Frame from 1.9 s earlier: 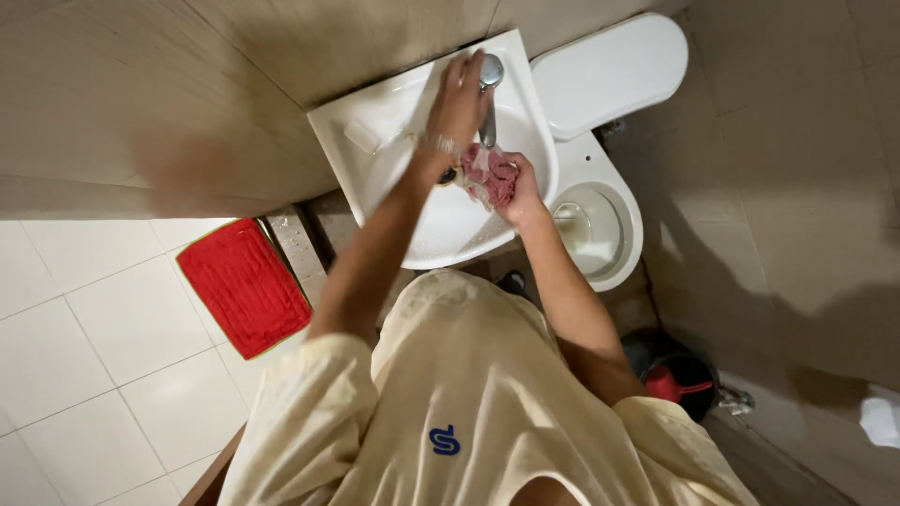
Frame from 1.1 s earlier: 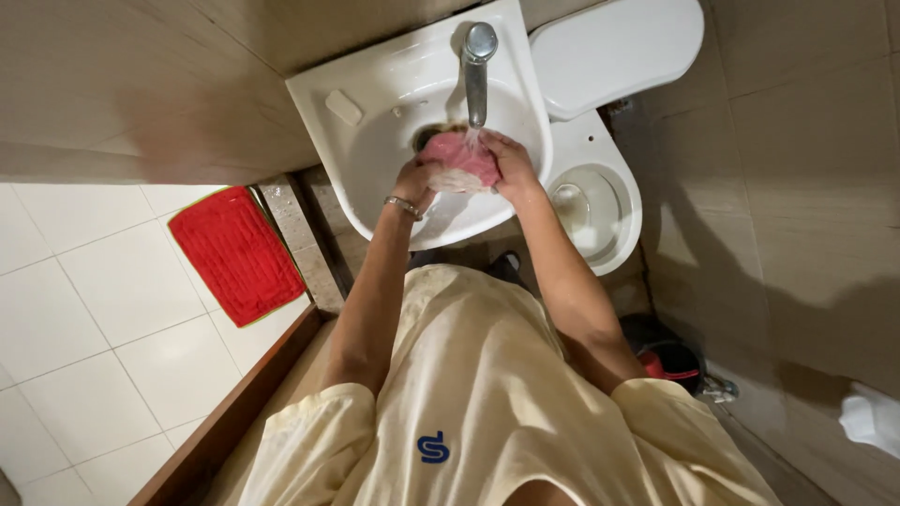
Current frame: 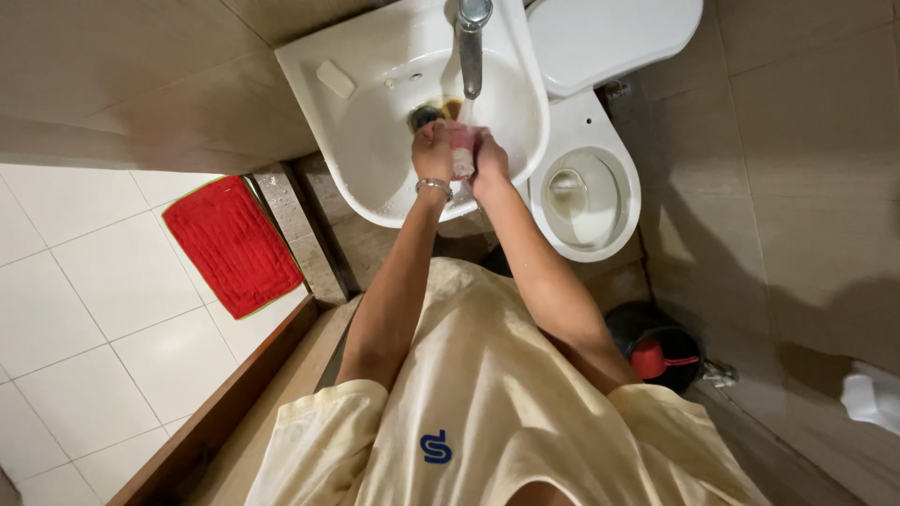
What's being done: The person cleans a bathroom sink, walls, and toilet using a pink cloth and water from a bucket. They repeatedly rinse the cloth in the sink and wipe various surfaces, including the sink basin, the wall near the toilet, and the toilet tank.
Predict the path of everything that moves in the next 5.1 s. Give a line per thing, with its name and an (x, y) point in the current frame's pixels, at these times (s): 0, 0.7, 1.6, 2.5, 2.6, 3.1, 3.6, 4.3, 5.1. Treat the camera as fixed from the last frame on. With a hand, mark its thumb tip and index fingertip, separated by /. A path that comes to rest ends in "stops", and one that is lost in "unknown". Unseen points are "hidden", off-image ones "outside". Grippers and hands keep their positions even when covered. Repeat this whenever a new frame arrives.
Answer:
pink and pale green cloth: (460, 148) (473, 149) (458, 154) (446, 141) (448, 146) (461, 165) (466, 177) (479, 151) (506, 141)
left hand: (446, 123)/(447, 134) (462, 130)/(457, 128) (455, 139)/(455, 152) (450, 129)/(436, 131) (454, 141)/(441, 141) (471, 150)/(457, 142) (465, 138)/(464, 155) (490, 26)/outside (520, 111)/(520, 85)
right hand: (478, 128)/(469, 139) (469, 130)/(468, 138) (456, 126)/(451, 144) (491, 130)/(473, 137) (483, 132)/(471, 140) (477, 127)/(465, 136) (477, 124)/(474, 127) (503, 148)/(478, 132) (503, 113)/(491, 119)

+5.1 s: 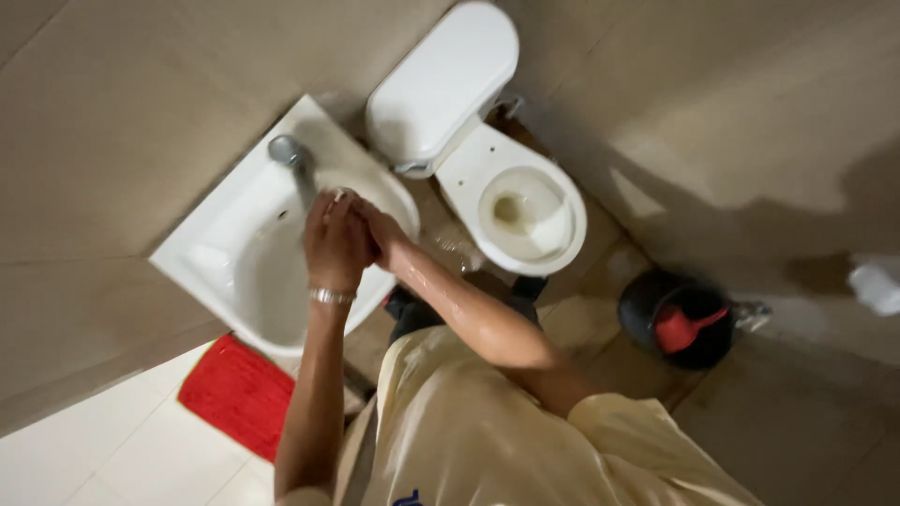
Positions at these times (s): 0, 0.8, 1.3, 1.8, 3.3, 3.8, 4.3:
pink and pale green cloth: (363, 236) (552, 0) outside outside outside outside outside
left hand: (350, 213)/(342, 192) (547, 131)/(518, 102) (568, 133)/(543, 111) (573, 131)/(552, 117) (585, 135)/(572, 129) (576, 104)/(565, 98) (570, 96)/(563, 86)
right hand: (352, 213)/(350, 220) (553, 20)/outside outside outside outside outside outside

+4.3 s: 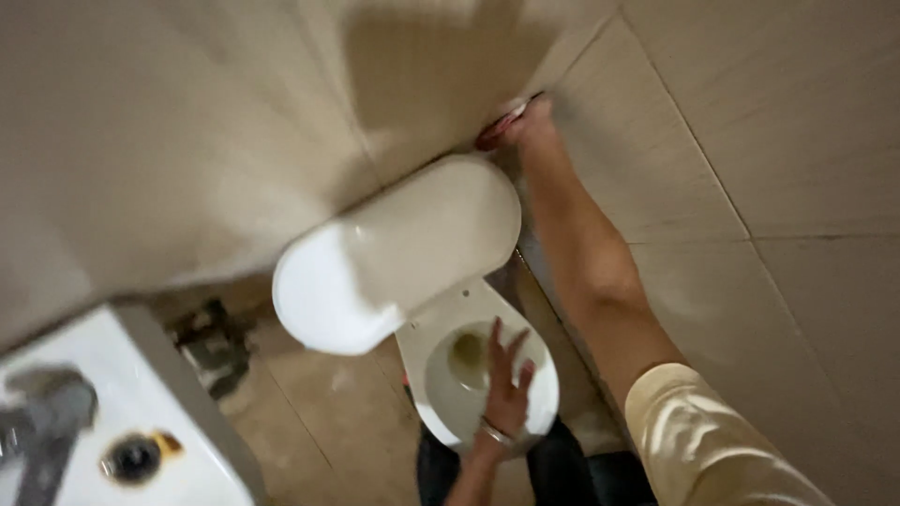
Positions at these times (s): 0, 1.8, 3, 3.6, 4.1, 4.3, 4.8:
pink and pale green cloth: (503, 126) (179, 283) (216, 311) (216, 434) outside outside outside
left hand: (532, 363)/(529, 336) outside/(363, 488) outside/(389, 478) outside outside outside outside
right hand: (532, 97)/(500, 98) (189, 272)/(170, 286) (241, 321)/(219, 334) (214, 464)/(191, 444) outside outside outside

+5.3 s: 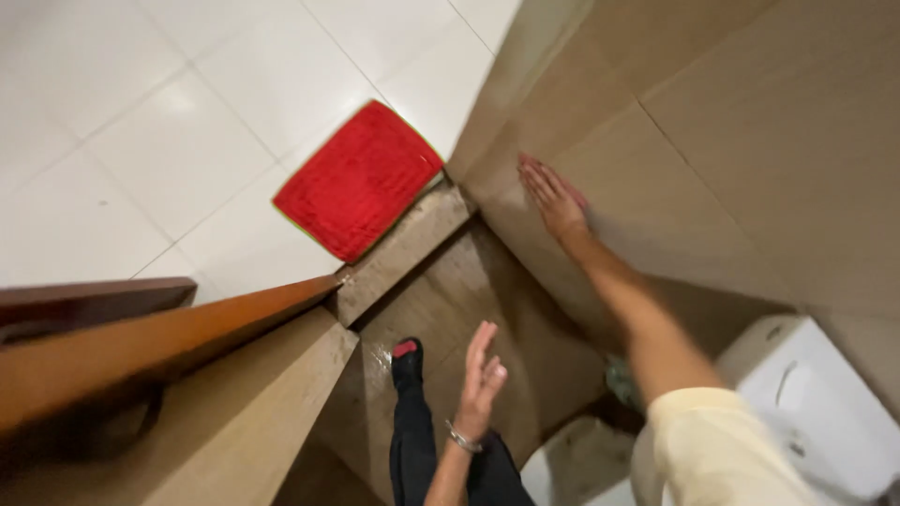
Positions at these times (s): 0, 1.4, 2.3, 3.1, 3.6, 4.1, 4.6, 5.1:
pink and pale green cloth: (557, 187) (602, 60) hidden outside outside outside (533, 110) (522, 111)
left hand: (505, 372)/(496, 332) (606, 64)/(578, 28) unknown
right hand: (539, 201)/(525, 174) (620, 301)/(621, 241) (587, 300)/(589, 258) (587, 318)/(590, 281) (556, 351)/(561, 329) (470, 371)/(484, 357) (493, 429)/(498, 428) (504, 407)/(511, 400)

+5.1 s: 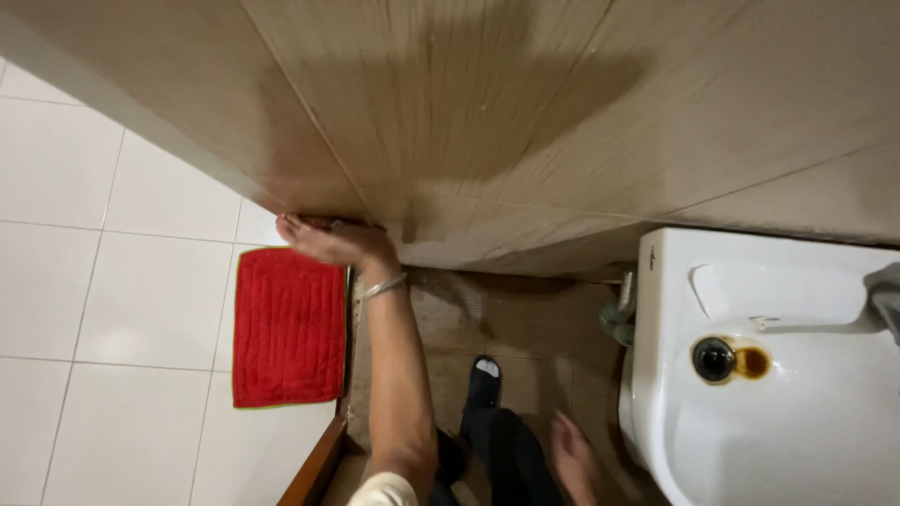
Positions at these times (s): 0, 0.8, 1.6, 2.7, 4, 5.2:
pink and pale green cloth: (323, 225) (345, 225) (465, 236) (578, 228) (767, 416) (783, 370)
left hand: (299, 232)/(280, 217) (340, 222)/(348, 233) (456, 226)/(456, 234) (597, 240)/(596, 246) (773, 387)/(724, 327) (770, 340)/(764, 304)
right hand: (555, 431)/(557, 416) (371, 211)/(369, 213) (484, 240)/(485, 234) (596, 249)/(607, 235) (866, 467)/(850, 428) outside

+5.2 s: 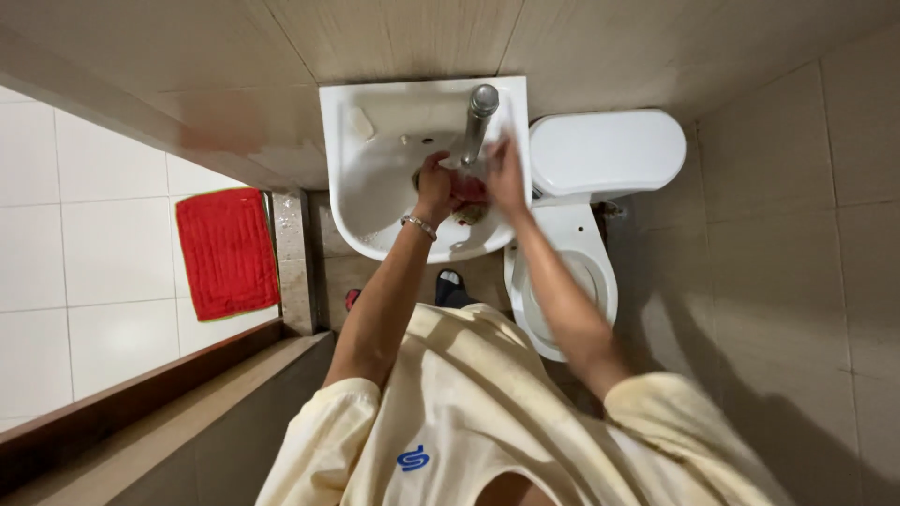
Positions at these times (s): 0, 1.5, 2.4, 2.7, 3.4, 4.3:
pink and pale green cloth: (465, 191) (457, 194) (489, 198) (499, 211) (488, 187) (448, 193)
left hand: (448, 172)/(447, 150) (436, 184)/(423, 163) (461, 191)/(453, 190) (466, 212)/(463, 201) (475, 172)/(467, 157) (434, 168)/(424, 153)
right hand: (484, 157)/(493, 128) (493, 183)/(497, 170) (553, 166)/(561, 169) (556, 170)/(563, 173) (522, 170)/(529, 171) (462, 211)/(479, 201)

